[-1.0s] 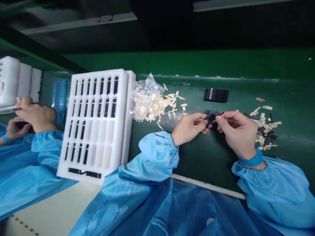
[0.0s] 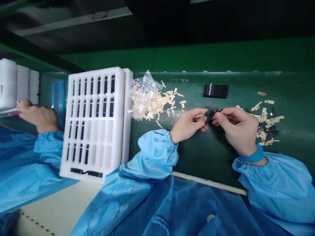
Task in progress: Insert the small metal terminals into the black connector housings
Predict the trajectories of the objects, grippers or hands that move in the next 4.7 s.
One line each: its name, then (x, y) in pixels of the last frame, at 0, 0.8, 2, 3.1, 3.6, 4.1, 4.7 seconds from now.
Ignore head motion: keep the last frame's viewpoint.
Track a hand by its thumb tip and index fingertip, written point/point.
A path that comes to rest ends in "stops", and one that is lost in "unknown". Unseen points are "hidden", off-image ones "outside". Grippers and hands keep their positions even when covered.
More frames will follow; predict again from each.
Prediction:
left hand: (211, 119)/(213, 114) (210, 119)/(214, 114) (209, 120)/(214, 115) (215, 117)/(210, 117) (211, 114)/(206, 115) (212, 120)/(209, 114) (212, 124)/(211, 116)
right hand: (215, 114)/(217, 114) (215, 114)/(217, 114) (216, 115)/(217, 114) (219, 119)/(217, 111) (235, 111)/(233, 102) (218, 115)/(216, 108) (217, 118)/(220, 119)

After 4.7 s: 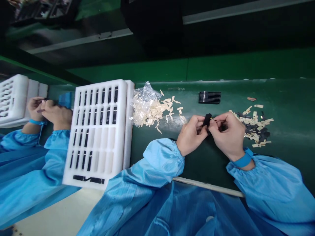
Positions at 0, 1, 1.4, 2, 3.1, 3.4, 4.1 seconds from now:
left hand: (208, 128)/(206, 121) (210, 123)/(206, 120) (211, 125)/(206, 121) (209, 127)/(209, 127) stops
right hand: (212, 122)/(214, 123) (221, 114)/(221, 116) (214, 118)/(216, 120) (214, 122)/(215, 121) (220, 117)/(222, 120) (220, 117)/(221, 120) (220, 114)/(220, 114)

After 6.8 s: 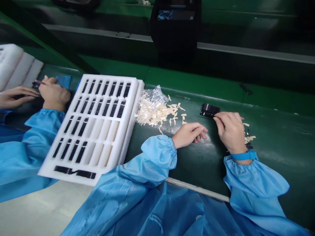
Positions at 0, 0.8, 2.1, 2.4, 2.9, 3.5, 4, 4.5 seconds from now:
right hand: (216, 120)/(212, 118) (241, 125)/(239, 125) (238, 125)/(238, 126) (233, 124)/(234, 124) (232, 126)/(229, 126) (230, 123)/(227, 122) (233, 122)/(230, 120) (233, 123)/(230, 123)

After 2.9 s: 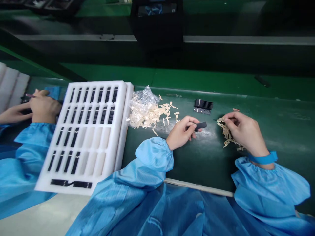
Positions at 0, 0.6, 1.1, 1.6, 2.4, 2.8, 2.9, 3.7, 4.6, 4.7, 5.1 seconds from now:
flat black plastic housing: (199, 126) (199, 126) (199, 126) (200, 126) (198, 133) (196, 134) (195, 134) (194, 138) (191, 134) stops
small thin terminal strip: (220, 120) (219, 117) (221, 114) (221, 117) (199, 123) (198, 125) (198, 125) (200, 128) (202, 125) (200, 124) (197, 130)
right hand: (226, 120)/(224, 120) (223, 117)/(220, 117) (227, 115)/(224, 114) (226, 116)/(224, 117) (201, 123)/(202, 125) (199, 127)/(199, 127) (199, 127)/(199, 127) (203, 128)/(202, 129) (204, 124)/(203, 126) (203, 124)/(202, 126) (201, 127)/(200, 130)

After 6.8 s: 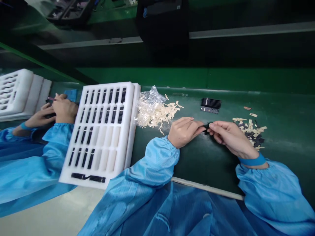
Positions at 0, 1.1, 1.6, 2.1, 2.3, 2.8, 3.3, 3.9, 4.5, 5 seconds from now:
small thin terminal strip: (209, 125) (215, 123) (214, 123) (214, 123) (215, 123) (215, 123) (215, 123) (214, 123) hidden hidden
left hand: (204, 129)/(202, 125) (208, 127)/(208, 121) (208, 128)/(209, 121) (207, 128)/(209, 121) (207, 128)/(209, 121) (207, 128)/(209, 121) (207, 128)/(209, 121) (208, 128)/(209, 121) (208, 124)/(205, 120) (208, 124)/(205, 122)
right hand: (209, 124)/(211, 133) (210, 124)/(214, 127) (210, 124)/(213, 127) (210, 124)/(214, 127) (210, 124)/(214, 127) (210, 124)/(214, 126) (210, 124)/(214, 127) (210, 125)/(213, 127) (220, 121)/(225, 117) (217, 122)/(217, 122)

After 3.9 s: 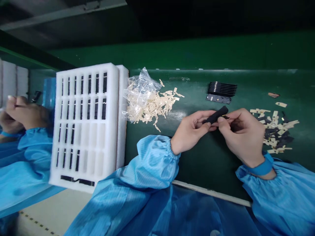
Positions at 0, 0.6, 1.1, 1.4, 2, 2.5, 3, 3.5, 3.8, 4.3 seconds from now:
flat black plastic housing: (216, 116) (212, 116) (210, 118) (212, 120) (214, 120) stops
left hand: (217, 125)/(218, 115) (217, 120)/(212, 114) (219, 120)/(212, 116) (218, 125)/(213, 116) (222, 125)/(215, 120) (223, 126)/(215, 121) (224, 126)/(214, 122) (220, 120)/(212, 119) (219, 125)/(213, 120) (220, 127)/(214, 121)
right hand: (219, 119)/(224, 123) (235, 115)/(242, 110) (230, 116)/(230, 116) (223, 118)/(222, 115) (221, 119)/(224, 122) (220, 120)/(224, 122) (220, 120)/(225, 122) (235, 116)/(229, 112) (223, 117)/(222, 115) (224, 120)/(226, 123)

